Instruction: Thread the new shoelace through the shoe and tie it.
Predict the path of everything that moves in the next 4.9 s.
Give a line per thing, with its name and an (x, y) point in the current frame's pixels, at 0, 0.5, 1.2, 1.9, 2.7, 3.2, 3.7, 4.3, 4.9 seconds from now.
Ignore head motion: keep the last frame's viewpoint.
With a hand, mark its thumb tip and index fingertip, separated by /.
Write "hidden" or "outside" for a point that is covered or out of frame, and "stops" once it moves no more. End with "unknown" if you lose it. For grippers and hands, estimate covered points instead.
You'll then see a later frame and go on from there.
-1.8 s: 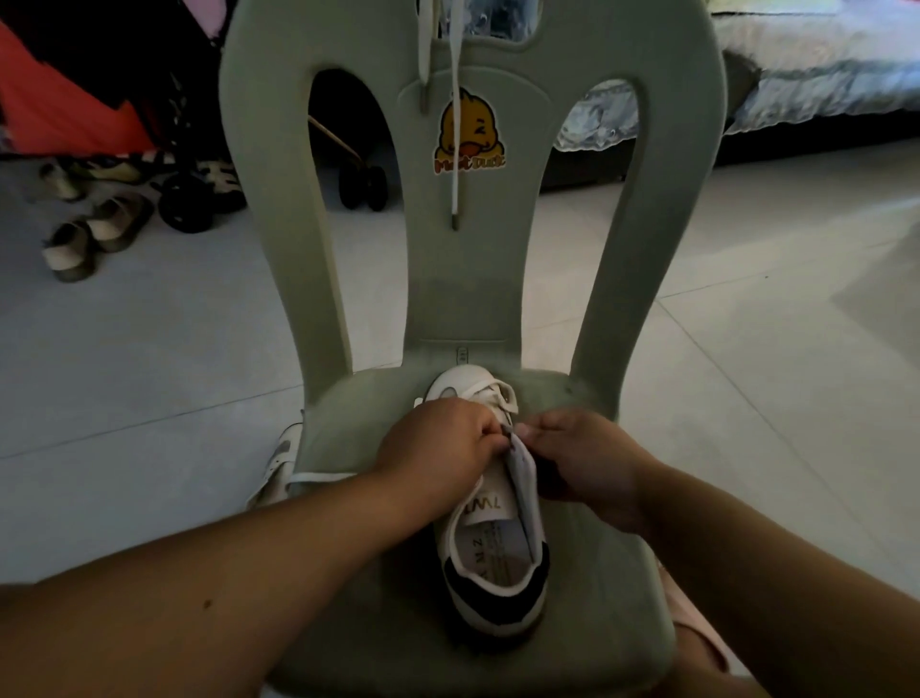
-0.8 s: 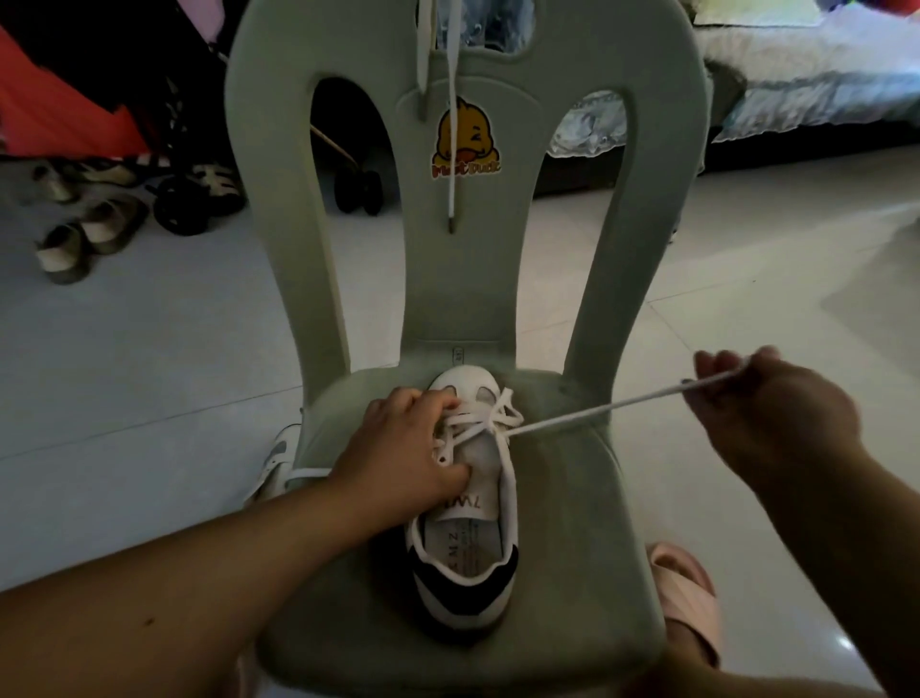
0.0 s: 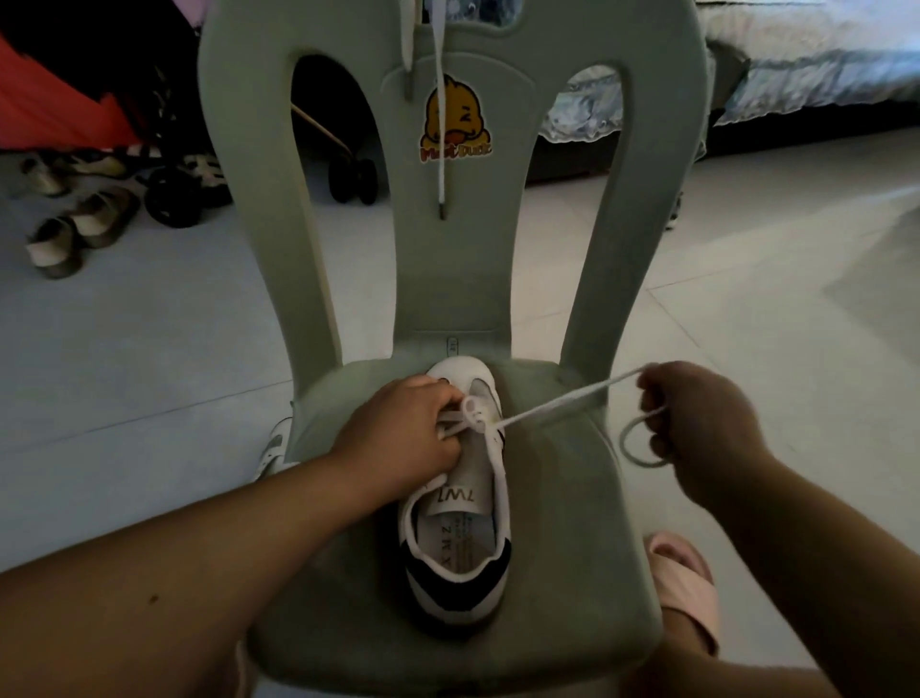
white flat shoelace: (517, 417) (499, 429) (499, 432) (507, 440) (503, 431) (514, 426) (484, 433) (491, 439) (507, 455)
left hand: (458, 433)/(469, 402) (468, 424)/(475, 399) (467, 433)/(473, 416) (482, 416)/(485, 422) (450, 392)/(460, 394) (471, 440)/(478, 424) (472, 425)/(466, 418) (485, 430)/(489, 419) (482, 422)/(482, 420)
right hand: (646, 377)/(638, 389) (516, 414)/(510, 412) (505, 427)/(494, 406) (491, 435)/(501, 449) (530, 425)/(532, 426) (541, 423)/(550, 432) (479, 440)/(449, 388) (475, 434)/(473, 440) (483, 434)/(483, 447)

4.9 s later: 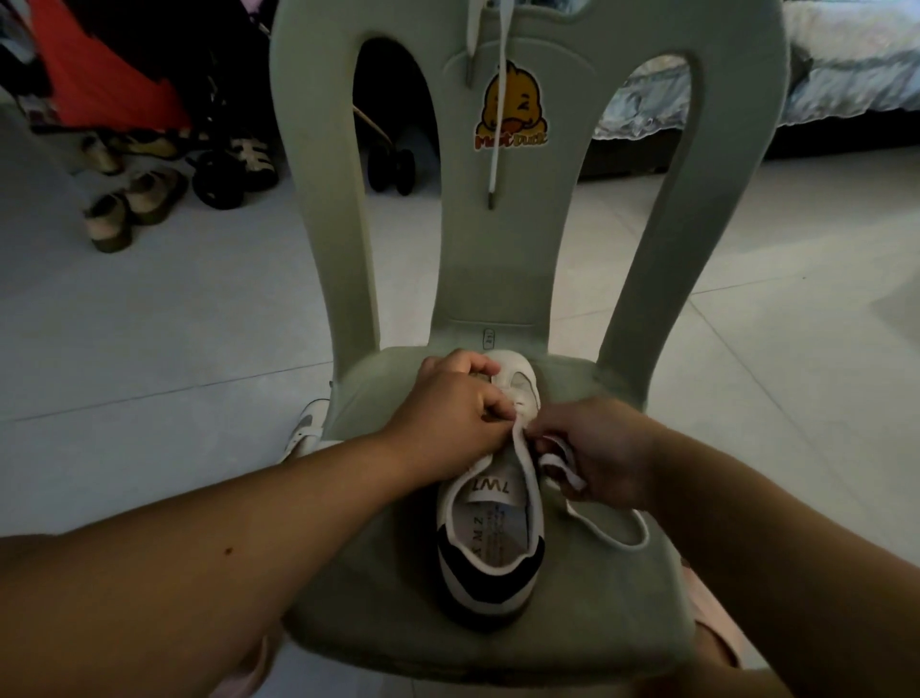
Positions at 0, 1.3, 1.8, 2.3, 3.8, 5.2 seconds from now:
white flat shoelace: (543, 449) (616, 382) (663, 327) (621, 388) (652, 393) (473, 415)
left hand: (519, 414)/(518, 413) (586, 405)/(599, 412) (611, 356)/(623, 375) (543, 411)/(555, 421) (594, 389)/(593, 405) (446, 452)/(469, 442)
right hand: (521, 426)/(521, 440) (664, 371)/(649, 382) (770, 305)/(750, 324) (792, 318)/(771, 334) (848, 360)/(819, 348) (481, 422)/(468, 428)

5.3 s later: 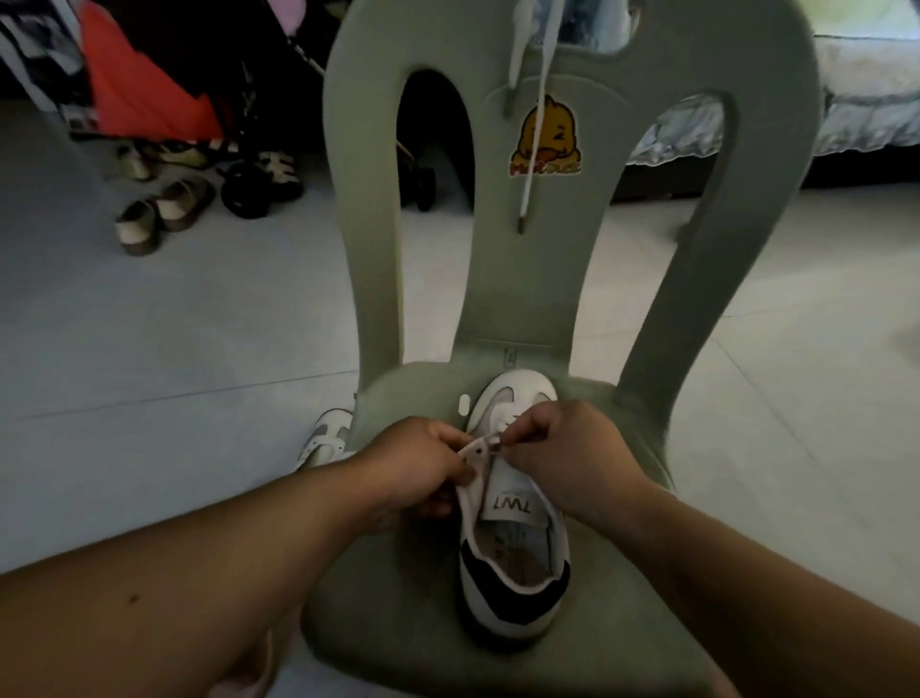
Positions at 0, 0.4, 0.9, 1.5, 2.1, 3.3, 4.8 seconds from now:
white flat shoelace: (497, 433) (489, 436) (475, 434) (451, 441) (503, 428) (505, 446) (426, 342)
left hand: (469, 477)/(494, 460) (487, 462)/(503, 450) (477, 435)/(481, 450) (263, 355)/(268, 374) (515, 451)/(508, 443) (497, 445)/(474, 458) (333, 310)/(325, 344)
right hand: (503, 443)/(496, 449) (489, 444)/(489, 446) (466, 442)/(477, 445) (485, 471)/(492, 458) (493, 472)/(499, 468) (490, 475)/(501, 429) (512, 364)/(541, 394)

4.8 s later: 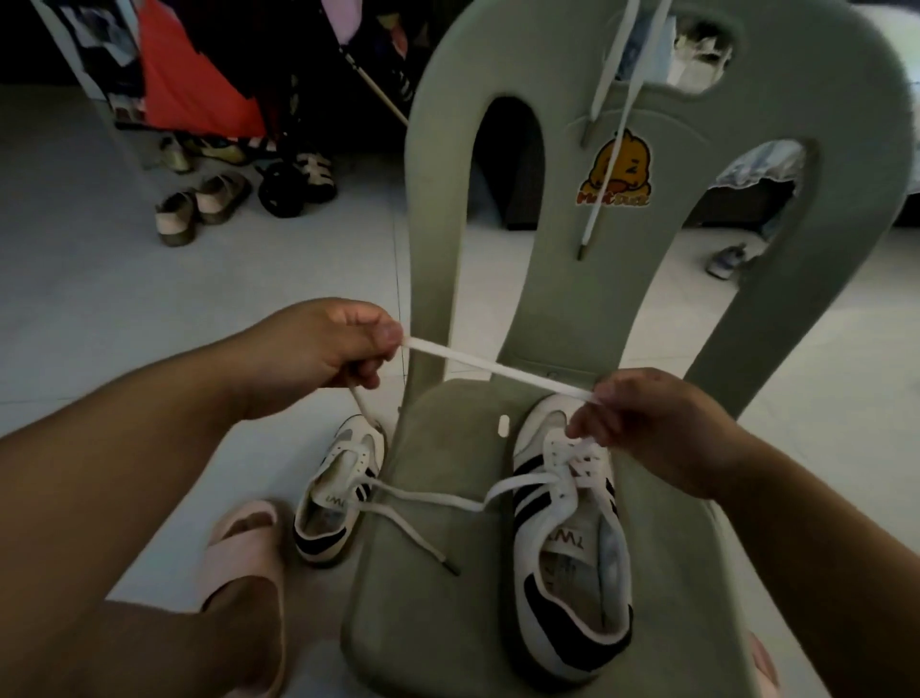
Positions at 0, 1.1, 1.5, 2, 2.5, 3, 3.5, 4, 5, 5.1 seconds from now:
white sneaker with black stripes: (565, 533) (565, 533) (565, 533) (565, 533) (582, 545) (587, 540) (586, 540) (579, 543) (602, 538) (600, 538)
white flat shoelace: (496, 368) (553, 442) (565, 441) (552, 464) (585, 462) (576, 455) (571, 453) (595, 467) (646, 489) (638, 491)
left hand: (401, 328)/(394, 362) (479, 350)/(509, 332) (550, 367)/(586, 365) (547, 355)/(565, 388) (611, 502)/(590, 503) (599, 478)/(604, 484) (604, 489)/(585, 513) (608, 486)/(607, 496) (627, 496)/(609, 473) (628, 503)/(621, 459)
right hand: (585, 399)/(610, 430) (539, 366)/(530, 383) (542, 383)/(543, 398) (564, 506)/(575, 446) (613, 507)/(608, 527) (613, 524)/(605, 514) (612, 517)/(595, 508) (620, 488)/(607, 493) (799, 441)/(789, 447) (688, 451)/(681, 468)

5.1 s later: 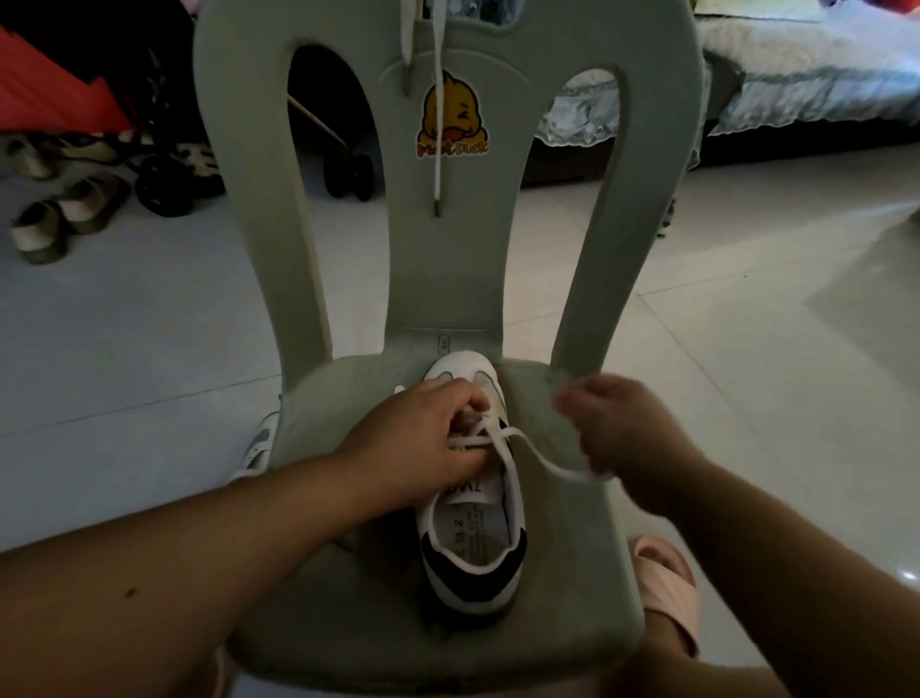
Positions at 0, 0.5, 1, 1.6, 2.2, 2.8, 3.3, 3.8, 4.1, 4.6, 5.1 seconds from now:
white flat shoelace: (513, 435) (487, 437) (521, 429) (482, 428) (487, 435) (488, 433) (483, 435) (491, 433) (534, 423) (539, 425) (559, 417)
left hand: (500, 447)/(496, 407) (493, 457)/(506, 410) (489, 465)/(510, 421) (455, 428)/(468, 408) (471, 429)/(472, 434) (479, 477)/(484, 412) (480, 478)/(484, 415) (478, 461)/(486, 409) (519, 424)/(523, 439) (535, 414)/(535, 434) (535, 419)/(530, 438)
right hand: (554, 388)/(549, 405) (497, 426)/(509, 453) (643, 399)/(657, 415) (539, 437)/(548, 414) (483, 432)/(469, 432) (500, 437)/(505, 449) (490, 422)/(487, 424) (517, 417)/(516, 437) (588, 396)/(572, 385) (524, 424)/(519, 465) (688, 341)/(653, 338)

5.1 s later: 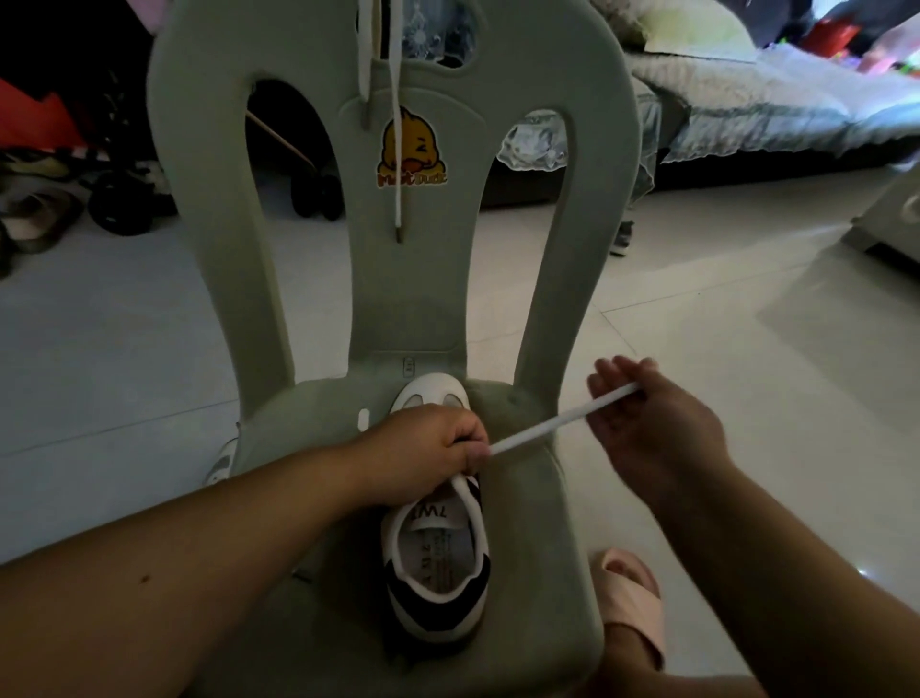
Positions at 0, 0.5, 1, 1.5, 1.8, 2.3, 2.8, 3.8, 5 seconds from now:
white flat shoelace: (517, 439) (556, 439) (484, 465) (421, 447) (415, 445) (407, 455) (409, 450) (331, 496) (373, 482)
left hand: (494, 442)/(489, 461) (494, 448)/(486, 467) (448, 404)/(437, 413) (431, 466)/(413, 469) (390, 485)/(399, 477) (394, 467)/(406, 476) (401, 465)/(420, 454) (230, 475)/(218, 495) (363, 479)/(362, 483)
right hand: (636, 362)/(604, 360) (771, 358)/(758, 345) (676, 343)/(664, 332) (434, 446)/(416, 458) (419, 461)/(414, 468) (403, 469)/(405, 473) (410, 478)/(414, 475) (376, 499)/(381, 467) (386, 514)/(394, 450)

